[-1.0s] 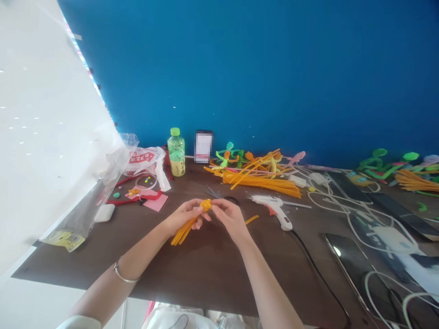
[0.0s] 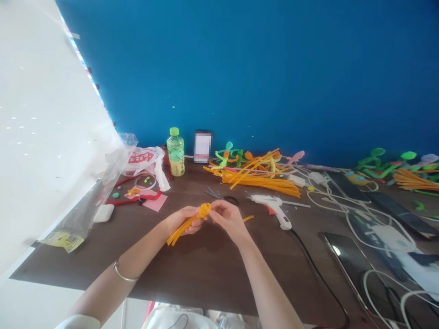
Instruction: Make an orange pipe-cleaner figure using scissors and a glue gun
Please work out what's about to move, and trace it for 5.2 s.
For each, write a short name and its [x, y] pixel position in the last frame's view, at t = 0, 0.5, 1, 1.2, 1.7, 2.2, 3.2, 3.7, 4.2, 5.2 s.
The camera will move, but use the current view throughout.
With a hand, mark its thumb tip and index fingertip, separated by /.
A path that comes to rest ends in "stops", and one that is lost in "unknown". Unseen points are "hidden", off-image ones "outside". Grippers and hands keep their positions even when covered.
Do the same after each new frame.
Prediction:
orange pipe-cleaner figure: [193, 218] [202, 207] [199, 203] [198, 207] [195, 218] [198, 217] [202, 207] [198, 213] [194, 219] [197, 212]
left hand: [201, 208]/[205, 218] [203, 215]/[204, 201] [202, 208]/[203, 198] [203, 206]/[203, 197] [201, 206]/[207, 204] [202, 207]/[208, 199] [203, 209]/[207, 200] [204, 210]/[208, 204] [201, 210]/[209, 212] [204, 214]/[204, 209]

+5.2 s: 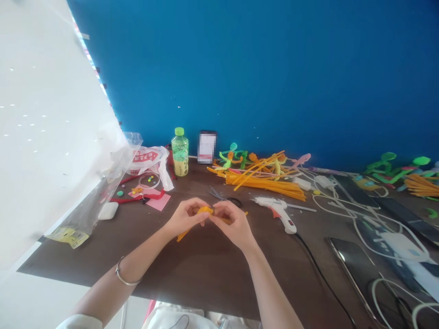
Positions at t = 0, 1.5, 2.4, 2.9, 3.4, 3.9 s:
orange pipe-cleaner figure: [202, 213] [197, 221] [199, 215] [203, 211] [205, 215] [206, 210]
left hand: [209, 215]/[208, 210] [204, 206]/[207, 206] [207, 215]/[207, 207] [209, 220]/[206, 208] [209, 224]/[209, 214] [209, 216]/[211, 202]
right hand: [212, 216]/[212, 210] [211, 214]/[210, 212] [211, 212]/[210, 215] [211, 213]/[209, 213] [210, 217]/[208, 218] [212, 210]/[211, 207]

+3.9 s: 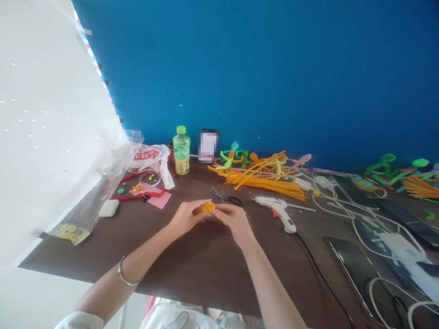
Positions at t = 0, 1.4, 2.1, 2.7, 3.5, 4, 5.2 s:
orange pipe-cleaner figure: [207, 208] [196, 220] [194, 220] [195, 216] [195, 216] [194, 216] [179, 204]
left hand: [210, 214]/[212, 201] [202, 211]/[205, 219] [205, 214]/[211, 211] [205, 203]/[212, 208] [205, 203]/[208, 208] [201, 203]/[204, 203] [182, 183]/[184, 185]
right hand: [213, 209]/[212, 206] [212, 212]/[207, 209] [214, 207]/[211, 206] [215, 206]/[213, 205] [216, 212]/[209, 209] [214, 218]/[206, 211] [229, 207]/[232, 206]

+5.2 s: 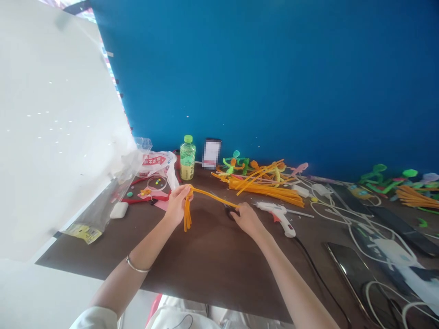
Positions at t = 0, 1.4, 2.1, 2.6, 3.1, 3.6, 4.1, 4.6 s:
orange pipe-cleaner figure: [187, 207] [197, 221] [196, 217] [201, 222] stops
black-handled scissors: [230, 208] [207, 207] [221, 201] [217, 201] stops
short orange pipe-cleaner piece: [216, 197] [233, 203] [234, 194] stops
left hand: [190, 187]/[192, 189] [200, 196]/[200, 200] [198, 194]/[199, 198] [212, 209]/[213, 208] [214, 213]/[215, 210] [212, 209]/[215, 213] stops
right hand: [232, 212]/[234, 211] [204, 217]/[212, 220] [218, 208]/[221, 213] [216, 216]/[215, 214] [219, 214]/[217, 216] stops

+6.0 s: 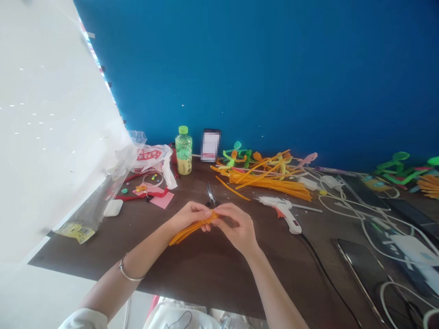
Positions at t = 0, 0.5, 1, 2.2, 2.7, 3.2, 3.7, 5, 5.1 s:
orange pipe-cleaner figure: [197, 226] [196, 226] [196, 226] [199, 225] [207, 216] [212, 212] [214, 213] [203, 224] [203, 223]
left hand: [212, 213]/[215, 221] [213, 212]/[216, 223] [212, 212]/[215, 223] [213, 210]/[218, 219] [214, 217]/[216, 204] [214, 217]/[216, 209] [215, 218]/[218, 213] [216, 220]/[220, 220] [214, 216]/[220, 215]
right hand: [214, 219]/[213, 215] [215, 218]/[214, 217] [215, 217]/[215, 216] [221, 210]/[217, 212] [220, 209]/[217, 204] [220, 211]/[216, 207] [220, 211]/[218, 210] [220, 221]/[216, 215] [226, 209]/[221, 202]

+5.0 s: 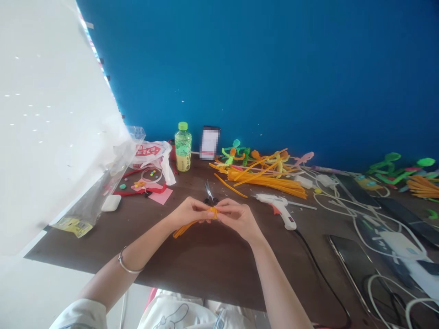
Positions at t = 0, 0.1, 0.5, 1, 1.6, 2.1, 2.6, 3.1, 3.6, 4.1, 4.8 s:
orange pipe-cleaner figure: [201, 218] [201, 217] [204, 206] [211, 203] [210, 198] [198, 193] [203, 187] [210, 192] [207, 188] [203, 189] [198, 191]
short orange pipe-cleaner piece: [230, 186] [230, 186] [230, 186] [230, 186] [230, 186] [224, 183] [231, 177] [225, 188] [246, 185] [234, 189] [229, 202]
left hand: [214, 214]/[217, 215] [212, 211]/[218, 210] [206, 198]/[207, 191] [212, 203]/[211, 205] [213, 193]/[216, 194] [204, 187]/[206, 190] [202, 190]/[205, 181] [208, 197]/[212, 186] [205, 192]/[208, 186] unknown
right hand: [218, 215]/[214, 210] [224, 204]/[219, 197] [204, 209]/[208, 208] [215, 206]/[215, 206] [217, 201]/[217, 200] [224, 187]/[221, 184] [228, 182]/[232, 173] [221, 189]/[220, 188] [243, 183]/[241, 185] [228, 187]/[228, 192] [232, 185]/[225, 184]

